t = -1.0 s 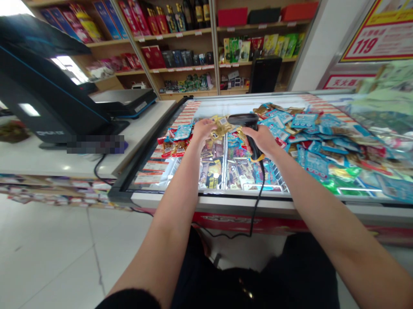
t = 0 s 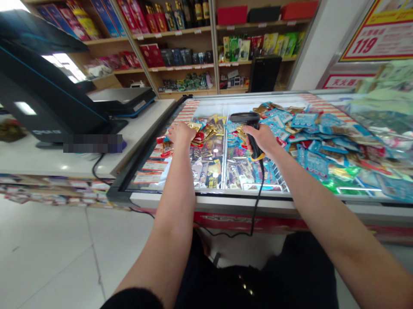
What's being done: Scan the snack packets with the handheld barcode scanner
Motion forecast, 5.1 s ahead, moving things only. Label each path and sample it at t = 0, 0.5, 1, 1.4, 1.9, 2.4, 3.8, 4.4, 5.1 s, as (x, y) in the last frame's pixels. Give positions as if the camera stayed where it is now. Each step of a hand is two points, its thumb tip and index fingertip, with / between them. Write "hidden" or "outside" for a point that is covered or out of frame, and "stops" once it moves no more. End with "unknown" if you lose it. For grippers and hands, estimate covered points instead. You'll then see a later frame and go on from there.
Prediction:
blue snack packet: hidden (232, 126) (230, 123) (226, 119) (221, 120) (219, 121) (219, 120) (203, 122) (187, 143)

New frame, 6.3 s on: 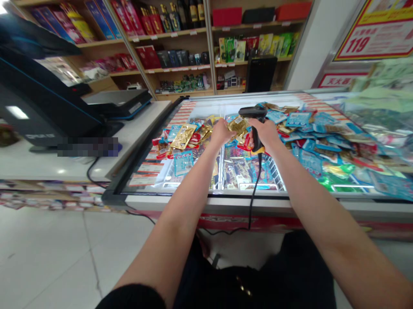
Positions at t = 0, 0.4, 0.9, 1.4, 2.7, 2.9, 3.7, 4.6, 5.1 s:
black handheld barcode scanner: (255, 122) (251, 125) (247, 127) (246, 127) (246, 127) (245, 127) (252, 124) stops
gold snack packet: (237, 128) (222, 125) (217, 126) (217, 127) (193, 129) (185, 136) hidden (194, 156) (194, 156)
left hand: (234, 134)/(228, 125) (220, 126)/(217, 122) (214, 124)/(213, 121) (215, 124)/(213, 120) (192, 115)/(189, 115) (189, 124)/(183, 123) (210, 126)/(202, 121) (234, 134)/(233, 132) (239, 134)/(235, 132)
right hand: (248, 120)/(252, 127) (244, 124)/(248, 130) (240, 127)/(245, 136) (239, 128)/(244, 139) (239, 128)/(244, 136) (238, 128)/(244, 137) (246, 122)/(249, 128) stops

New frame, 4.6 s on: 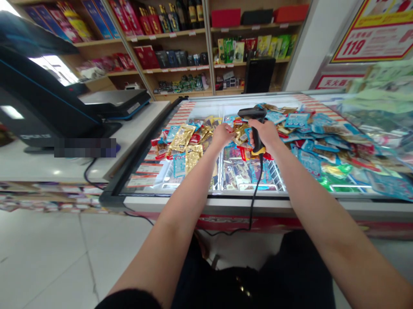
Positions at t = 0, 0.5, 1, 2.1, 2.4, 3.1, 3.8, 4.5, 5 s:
black handheld barcode scanner: (255, 123) (254, 123) (247, 129) (241, 134) (241, 134) (241, 134) (241, 132) (244, 131) (249, 128)
gold snack packet: (239, 134) (236, 129) (219, 125) (216, 122) (216, 122) (215, 124) (210, 127) (190, 141) hidden
left hand: (234, 134)/(233, 132) (239, 135)/(235, 133) (217, 126)/(215, 123) (212, 124)/(210, 124) (212, 125)/(209, 124) (212, 125)/(209, 124) (208, 123)/(206, 122) (191, 126)/(177, 120) (202, 124)/(192, 120)
right hand: (249, 122)/(251, 127) (248, 123)/(250, 128) (239, 130)/(245, 136) (233, 136)/(241, 145) (233, 136)/(242, 146) (233, 136)/(242, 147) (234, 134)/(242, 139) (237, 131)/(244, 138) (242, 127)/(247, 133)

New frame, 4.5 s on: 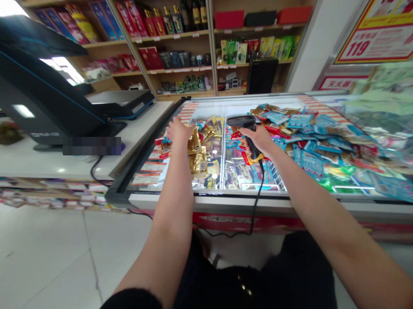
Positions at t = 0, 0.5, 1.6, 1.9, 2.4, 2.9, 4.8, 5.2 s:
gold snack packet: (193, 140) hidden (188, 147) stops
red snack packet: hidden (236, 135) (227, 139) (225, 140) (225, 117) (226, 122) (189, 116) (189, 129)
left hand: (194, 126)/(181, 120) (205, 123)/(195, 120) unknown
right hand: (240, 130)/(246, 138) (244, 127)/(249, 133) stops

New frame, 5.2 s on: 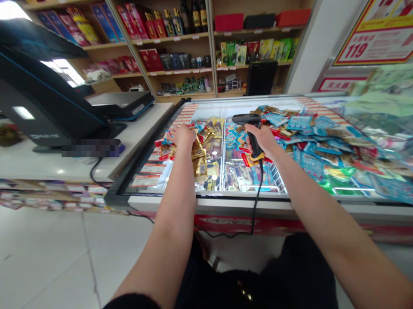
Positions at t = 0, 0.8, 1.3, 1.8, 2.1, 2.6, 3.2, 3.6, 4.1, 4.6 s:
red snack packet: (189, 130) (189, 139) stops
blue snack packet: hidden (234, 135) (232, 132) (223, 128) (222, 126) stops
left hand: (193, 131)/(187, 127) (232, 131)/(230, 128) (234, 136)/(227, 129) (218, 133)/(217, 127) (216, 129)/(216, 124) (216, 129)/(216, 124) stops

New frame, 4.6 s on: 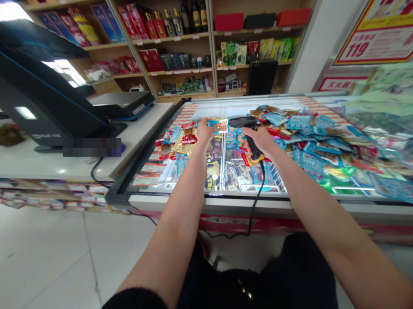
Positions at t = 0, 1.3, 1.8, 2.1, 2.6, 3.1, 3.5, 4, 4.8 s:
black handheld barcode scanner: (248, 130) (251, 129) (260, 121) (271, 116) (264, 119) (256, 125) (254, 125) (254, 126) (248, 128)
blue snack packet: (219, 125) (197, 127) (190, 130) stops
blue snack packet: hidden hidden (232, 138) (232, 138) (231, 137) (229, 136) (224, 135) (216, 119) (223, 124)
red snack packet: hidden (249, 158) (249, 158) (253, 156) (242, 144) (234, 149) stops
left hand: (213, 128)/(213, 124) (197, 129)/(193, 126) (230, 130)/(226, 125) (271, 158)/(268, 140) (252, 146)/(248, 130) (228, 134)/(224, 125) (228, 132)/(226, 130) (211, 123)/(212, 123) (215, 126)/(215, 126)
right hand: (242, 130)/(245, 138) (245, 127)/(247, 135) (254, 117)/(256, 125) (267, 109)/(267, 119) (259, 114)/(260, 122) (250, 122)/(252, 128) (248, 123)/(251, 130) (248, 123)/(251, 131) (242, 125)/(245, 134)

